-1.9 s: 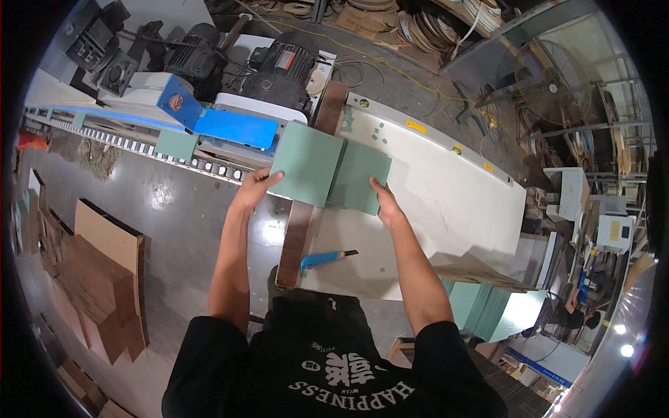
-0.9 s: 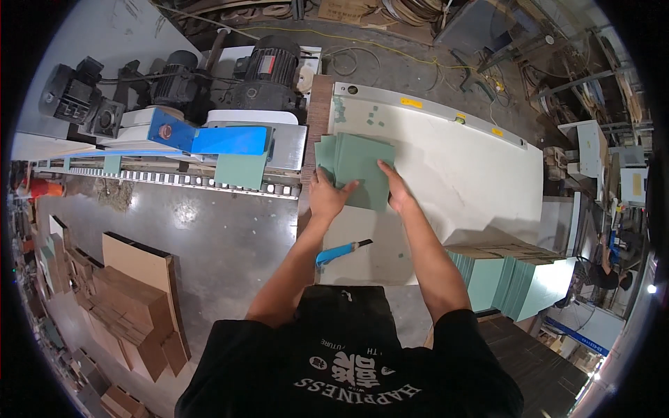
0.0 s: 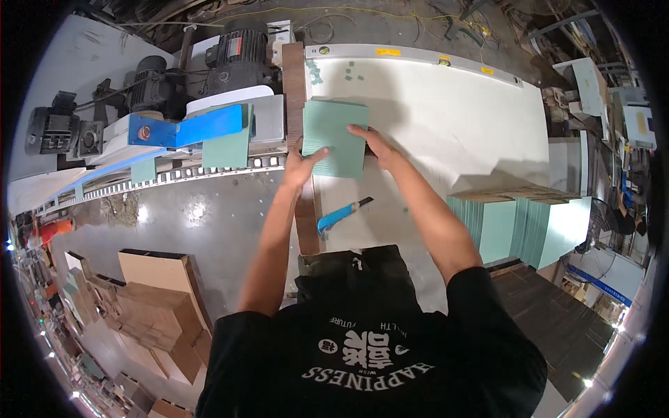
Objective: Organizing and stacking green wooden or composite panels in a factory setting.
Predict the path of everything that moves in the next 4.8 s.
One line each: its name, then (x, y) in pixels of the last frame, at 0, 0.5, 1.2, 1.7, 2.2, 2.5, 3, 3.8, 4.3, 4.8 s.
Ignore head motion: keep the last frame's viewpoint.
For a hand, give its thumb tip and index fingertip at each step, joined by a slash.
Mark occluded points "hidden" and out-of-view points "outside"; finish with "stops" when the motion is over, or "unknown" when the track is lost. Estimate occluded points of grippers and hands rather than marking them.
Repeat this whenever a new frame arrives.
stack of green panels: (334, 139) (349, 158) (375, 168) (371, 170) (372, 171) (368, 169) (367, 169) (363, 184) (362, 198) (426, 231)
left hand: (327, 150)/(319, 141) (336, 168)/(321, 137) (348, 183)/(342, 144) (320, 161)/(322, 153) (328, 156)/(339, 137) (327, 157)/(338, 137) (327, 155)/(340, 137) (329, 148)/(355, 176) (330, 175)/(344, 188) (379, 227)/(391, 220)
right hand: (348, 127)/(351, 129) (363, 162)/(374, 143) (374, 200)/(407, 151) (386, 200)/(407, 145) (381, 198)/(407, 149) (375, 197)/(396, 151) (374, 193)/(395, 150) (385, 207)/(397, 161) (383, 225)/(382, 193) (443, 276)/(444, 272)

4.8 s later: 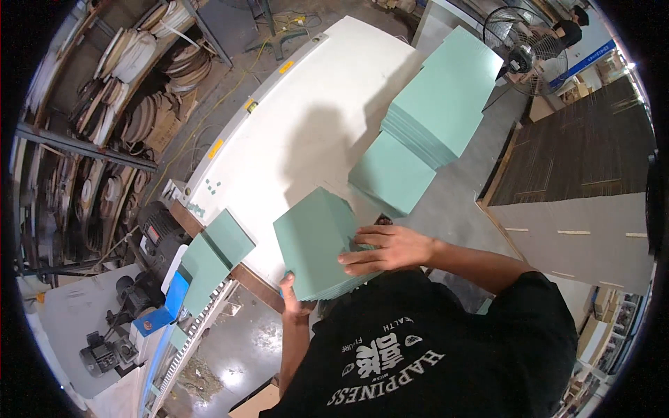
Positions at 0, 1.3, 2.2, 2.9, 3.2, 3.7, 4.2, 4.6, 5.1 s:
stack of green panels: (322, 243) (412, 159) (386, 168) (380, 171) (379, 171) (375, 173) (383, 168) (398, 161) (403, 158)
left hand: (290, 272)/(308, 253) (300, 165)/(297, 160) (264, 203)/(275, 194) (312, 224)/(323, 202) (327, 209)/(333, 198) (335, 212)/(339, 202) (327, 203)/(329, 190) (306, 203)/(322, 175) (309, 189)/(313, 176)
right hand: (371, 261)/(345, 268) (413, 217)/(399, 204) (427, 204)/(407, 200) (408, 224)/(395, 209) (405, 219)/(397, 207) (402, 222)/(399, 210) (405, 205)/(399, 208) (407, 203)/(403, 205) (409, 204)/(406, 206)

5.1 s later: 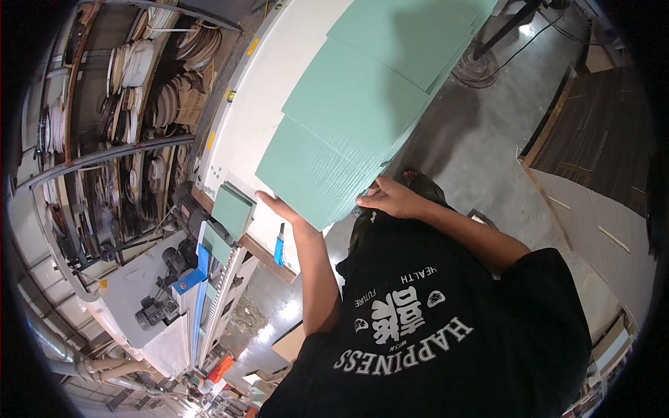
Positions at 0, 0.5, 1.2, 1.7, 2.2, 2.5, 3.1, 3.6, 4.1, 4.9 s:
smaller stack of green panels: (232, 211) (232, 211) (232, 211) (232, 211) (232, 211) (232, 211) (236, 209) (237, 211) (241, 220) (249, 224)
left hand: (255, 193)/(275, 167) (254, 184)/(274, 160) (281, 162)/(296, 146) (274, 228)/(276, 218) (219, 242)/(210, 241) (217, 211)/(213, 207) (227, 183)/(224, 184) (239, 202)/(232, 187) (254, 208)/(238, 190) (262, 230)/(239, 218)
right hand: (358, 201)/(368, 195) (358, 200)/(369, 190) (391, 178)/(389, 177) (405, 175)/(403, 173) (384, 228)/(392, 217) (382, 231)/(390, 219) (406, 248)/(414, 238) (407, 248)/(415, 238) (366, 229)/(370, 212) (270, 224)/(262, 191)

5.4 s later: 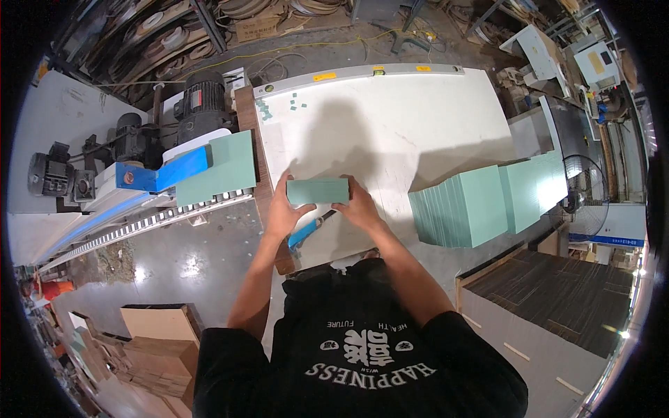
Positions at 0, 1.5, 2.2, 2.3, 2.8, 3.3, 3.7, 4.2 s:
smaller stack of green panels: (317, 191) (348, 213) (462, 202) (477, 202) (496, 205) (488, 202) (462, 214) (454, 215)
left hand: (314, 206)/(292, 171) (314, 238)/(311, 219) (443, 220)/(423, 201) (457, 216)/(435, 196) (480, 217)/(439, 196) (476, 231)/(452, 206) (441, 223)/(438, 214) (426, 223)/(422, 211)
right hand: (335, 205)/(343, 177) (365, 233)/(361, 210) (505, 222)/(518, 204) (510, 219)/(521, 202) (503, 215)/(511, 187) (499, 211)/(510, 184) (480, 221)/(492, 189) (483, 215)/(491, 194)

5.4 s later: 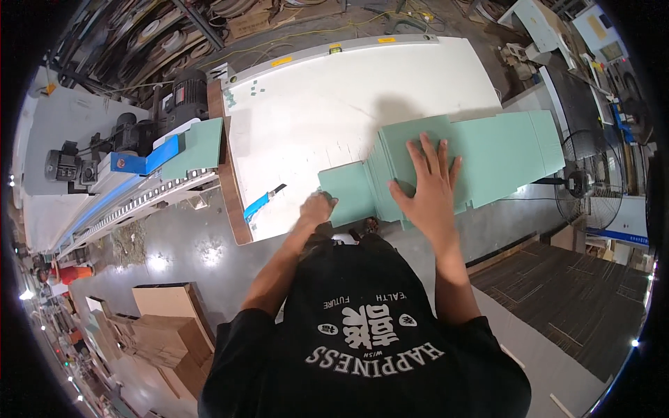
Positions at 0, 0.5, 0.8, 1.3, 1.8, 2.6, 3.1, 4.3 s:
left hand: (334, 195)/(319, 193) (400, 138)/(393, 115) (408, 145)/(399, 124) (402, 137)/(395, 120) (414, 139)/(405, 122) (368, 130)/(359, 125) (319, 195)/(313, 197) (322, 205)/(311, 200)
right hand: (395, 181)/(413, 143) (406, 207)/(415, 193) (417, 210)/(416, 195) (402, 222)/(416, 185) (411, 215)/(425, 178) (422, 176)/(430, 145) (393, 158)/(399, 122) (390, 158)/(397, 125)

